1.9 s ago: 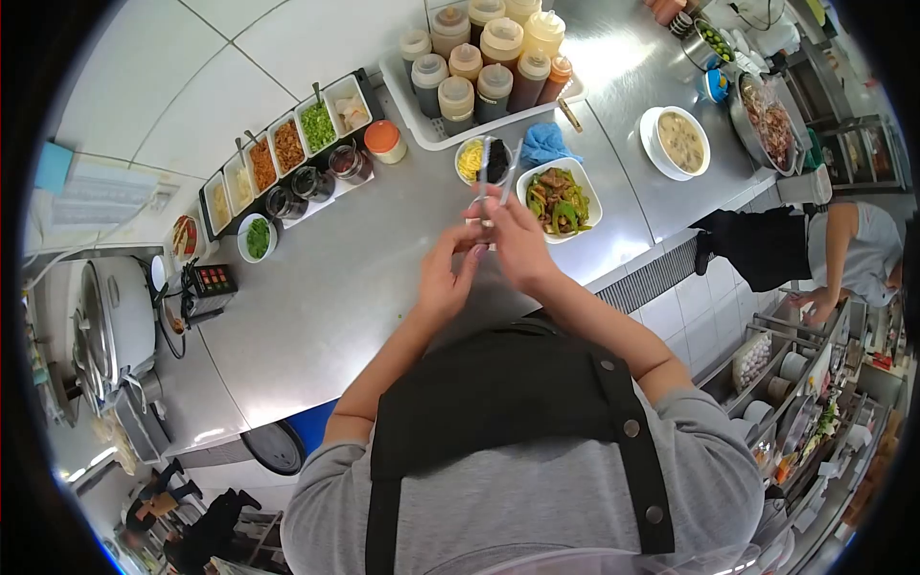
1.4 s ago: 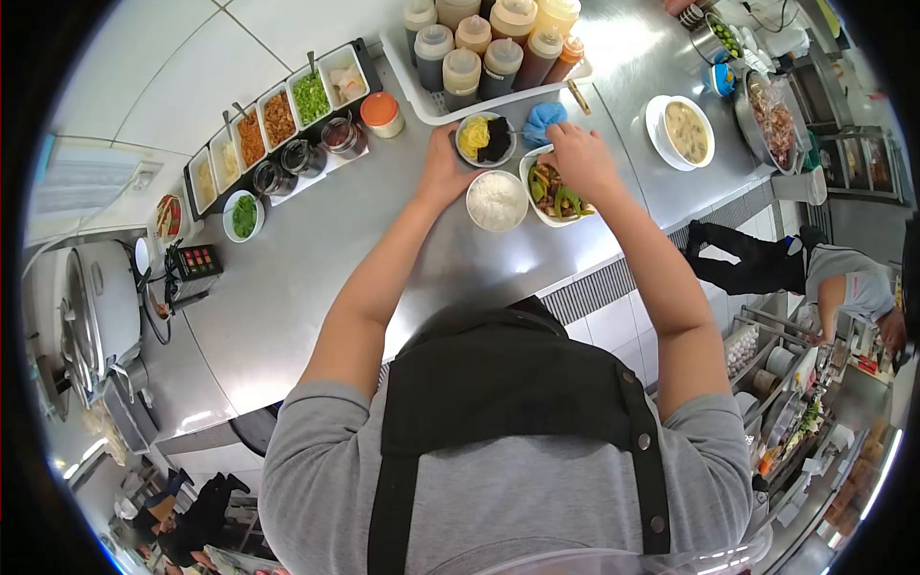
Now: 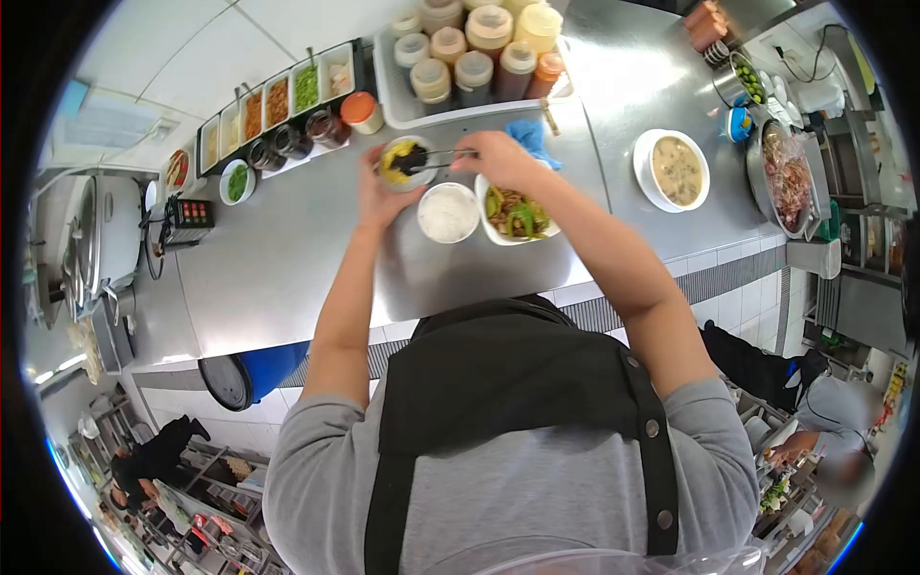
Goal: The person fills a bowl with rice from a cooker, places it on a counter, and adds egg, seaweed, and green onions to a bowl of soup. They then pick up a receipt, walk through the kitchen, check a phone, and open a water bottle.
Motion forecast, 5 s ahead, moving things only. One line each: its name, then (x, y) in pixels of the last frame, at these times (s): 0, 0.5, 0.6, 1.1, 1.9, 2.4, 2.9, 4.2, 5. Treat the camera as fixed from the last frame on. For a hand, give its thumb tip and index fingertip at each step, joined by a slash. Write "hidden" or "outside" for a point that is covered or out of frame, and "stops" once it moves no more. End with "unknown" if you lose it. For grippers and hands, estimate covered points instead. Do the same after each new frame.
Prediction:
metal tongs: (443, 158) (594, 168) (656, 160) (696, 167) (666, 180) (657, 186) (704, 183) (701, 179) (661, 180)
small white bowl of shredded egg: (407, 162) (544, 186) (590, 184) (633, 192) (635, 191) (633, 189) (635, 186) (632, 188) (643, 197)
clump of dark seaweed: (413, 158) (529, 168) (598, 148) (671, 158) stops
left hand: (426, 183)/(383, 141) (547, 220)/(505, 149) (592, 217)/(563, 144) (631, 224)/(617, 155) (631, 225)/(630, 155) (630, 222)/(628, 153) (633, 218)/(630, 152) (632, 219)/(631, 156) (639, 228)/(646, 154)
right hand: (452, 165)/(459, 152) (616, 179)/(607, 165) (674, 173)/(663, 160) (705, 174)/(710, 166) (684, 192)/(686, 165) (671, 197)/(676, 182) (717, 197)/(721, 176) (712, 190)/(718, 184) (677, 191)/(682, 182)

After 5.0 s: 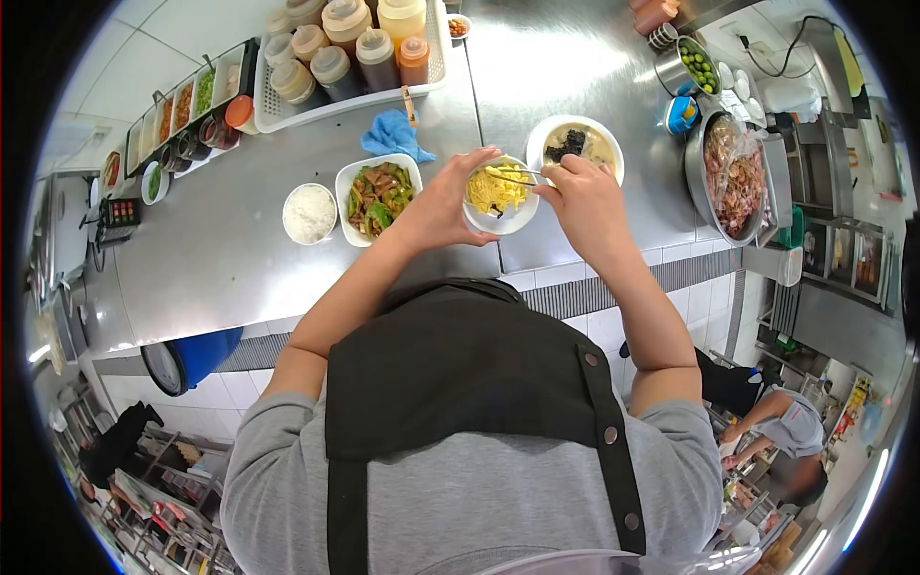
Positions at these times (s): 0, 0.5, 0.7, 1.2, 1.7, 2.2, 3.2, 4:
metal tongs: (517, 175) (594, 175) (577, 178) (586, 168) (378, 183) (247, 163) (257, 159) (257, 159)
small white bowl of shredded egg: (500, 196) (481, 186) (477, 191) (383, 180) (254, 174) (258, 159) stops
left hand: (493, 233)/(496, 144) (480, 226)/(472, 136) (472, 229)/(464, 141) (388, 217)/(348, 143) (264, 186)/(221, 168) (255, 187)/(209, 168) (199, 237)/(188, 238) (204, 234)/(193, 233)
right hand: (541, 188)/(551, 177) (605, 183)/(613, 177) (588, 183)/(599, 179) (594, 182)/(605, 171) (374, 205)/(383, 168) (249, 176)/(255, 154) (202, 60)/(207, 62) (227, 43)/(224, 49)

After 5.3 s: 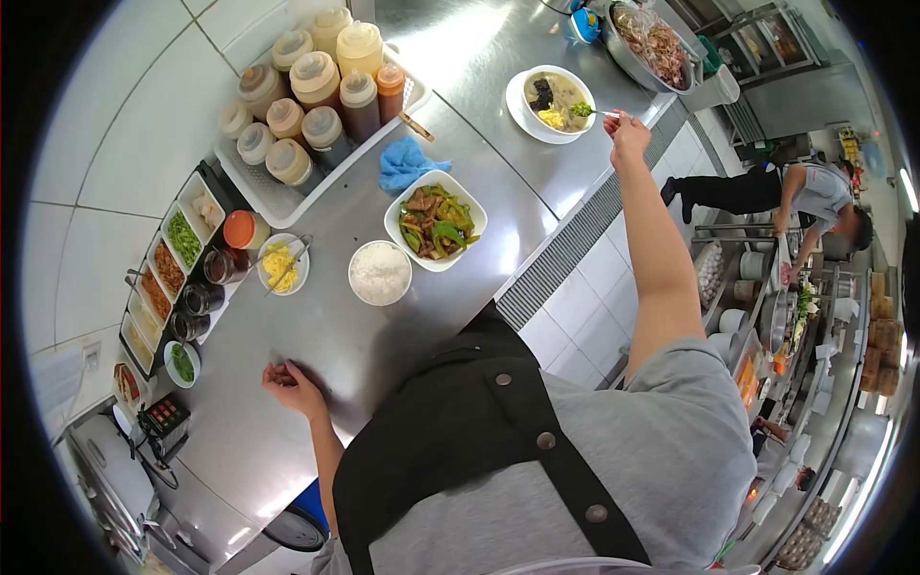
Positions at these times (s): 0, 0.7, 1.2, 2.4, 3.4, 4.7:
small metal spoon: (594, 111) (552, 66) (152, 220) (167, 231) (325, 51) (147, 288)
right hand: (621, 106)/(611, 107) (588, 67)/(577, 66) (155, 185)/(158, 189) (163, 208)/(164, 213) (371, 12)/(362, 22) (160, 246)/(155, 248)

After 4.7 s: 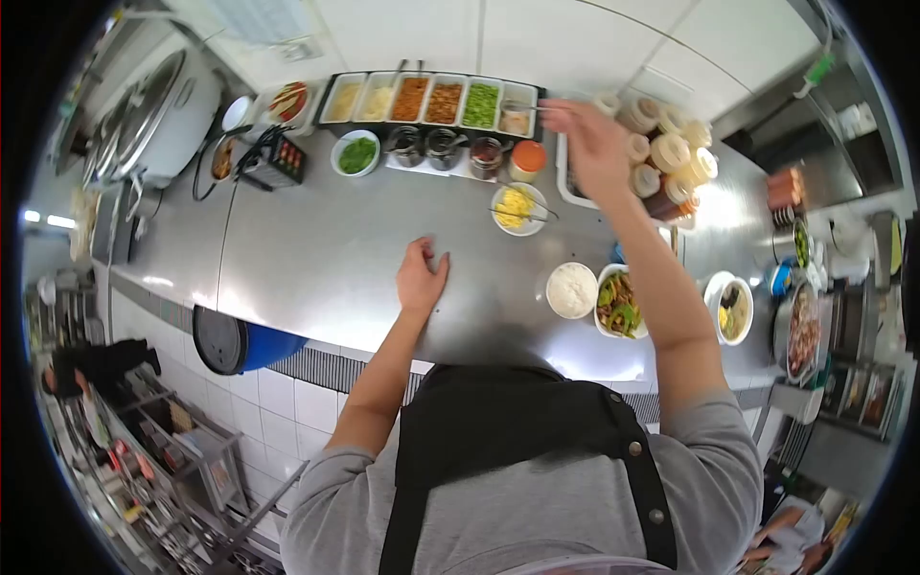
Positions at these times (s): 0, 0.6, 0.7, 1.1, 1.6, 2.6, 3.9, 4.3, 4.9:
white bowl of soup on a saucer: (730, 309) (730, 309) (730, 309) (730, 309) (730, 309) (746, 239) (743, 212) stops
small metal spoon: (523, 106) (448, 86) (453, 90) hidden hidden hidden hidden hidden hidden
small bowl of white rice: (571, 290) (571, 290) (571, 290) (571, 290) (571, 290) (571, 290) (584, 290) (634, 322) (731, 255)
square white dish of stir-fry: (620, 303) (620, 303) (620, 303) (620, 303) (620, 303) (620, 303) (620, 302) (693, 311) (747, 278)
left hand: (443, 252)/(425, 238) (448, 252)/(426, 238) (449, 251)/(427, 237) (439, 245)/(422, 235) (705, 297)/(702, 287) (699, 313)/(691, 294) (589, 320)/(591, 247) (631, 345)/(651, 281) (732, 279)/(742, 240)
right hand: (570, 111)/(556, 104) (451, 71)/(452, 73) (461, 86)/(456, 74) (694, 158)/(699, 123) (744, 333)/(737, 328) (745, 259)/(739, 252) (645, 306)/(643, 301) (703, 328)/(701, 320) (759, 293)/(756, 285)

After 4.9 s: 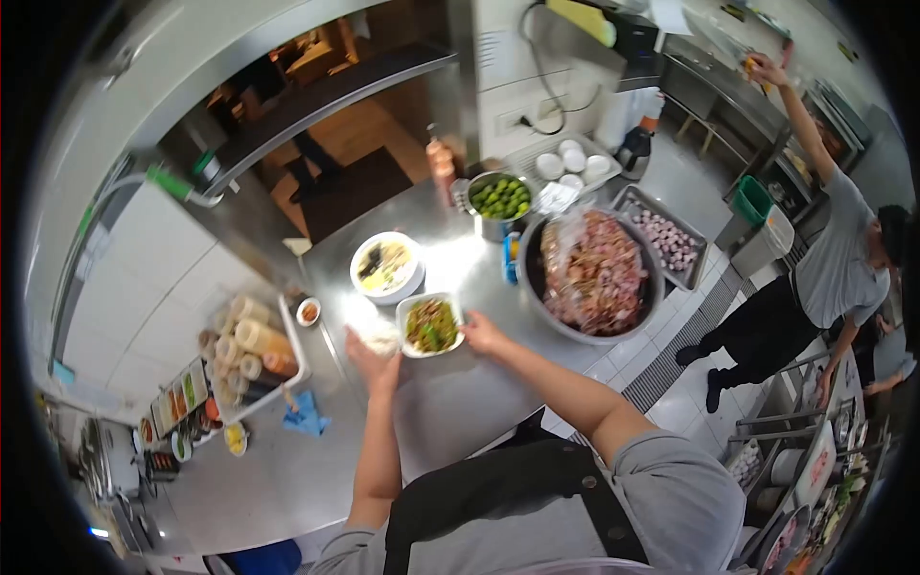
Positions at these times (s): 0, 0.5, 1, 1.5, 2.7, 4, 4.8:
white paper receipt: hidden (670, 33) (682, 10) hidden (696, 522) hidden hidden
white paper receipt: hidden (644, 1) (633, 1) outside (694, 488) (680, 448) (728, 426)
left hand: (399, 351)/(348, 326) (387, 374)/(337, 361) (412, 330)/(368, 313) (455, 278)/(419, 242) (694, 480)/(700, 477) (674, 455)/(669, 451) (727, 423)/(728, 422)
right hand: (462, 319)/(466, 308) (654, 42)/(661, 33) (646, 13)/(666, 4) outside (710, 525)/(728, 515) unknown

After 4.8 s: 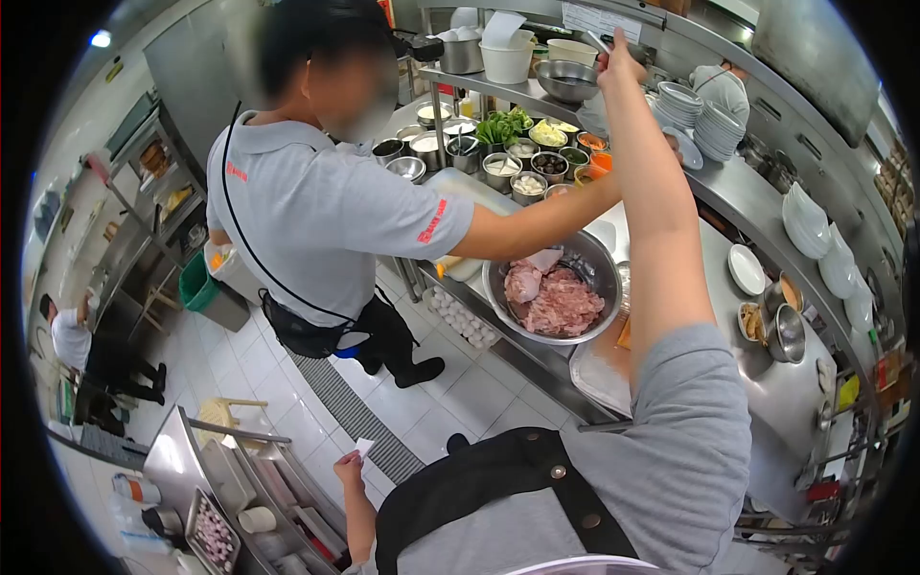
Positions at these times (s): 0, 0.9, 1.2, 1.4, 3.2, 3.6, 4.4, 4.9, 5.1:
white paper receipt: (598, 43) outside hidden hidden hidden hidden hidden hidden hidden
white paper receipt: (364, 448) outside outside outside hidden hidden hidden hidden hidden
left hand: (359, 453)/(358, 450) outside outside outside unknown
right hand: (612, 32)/(607, 41) outside unknown

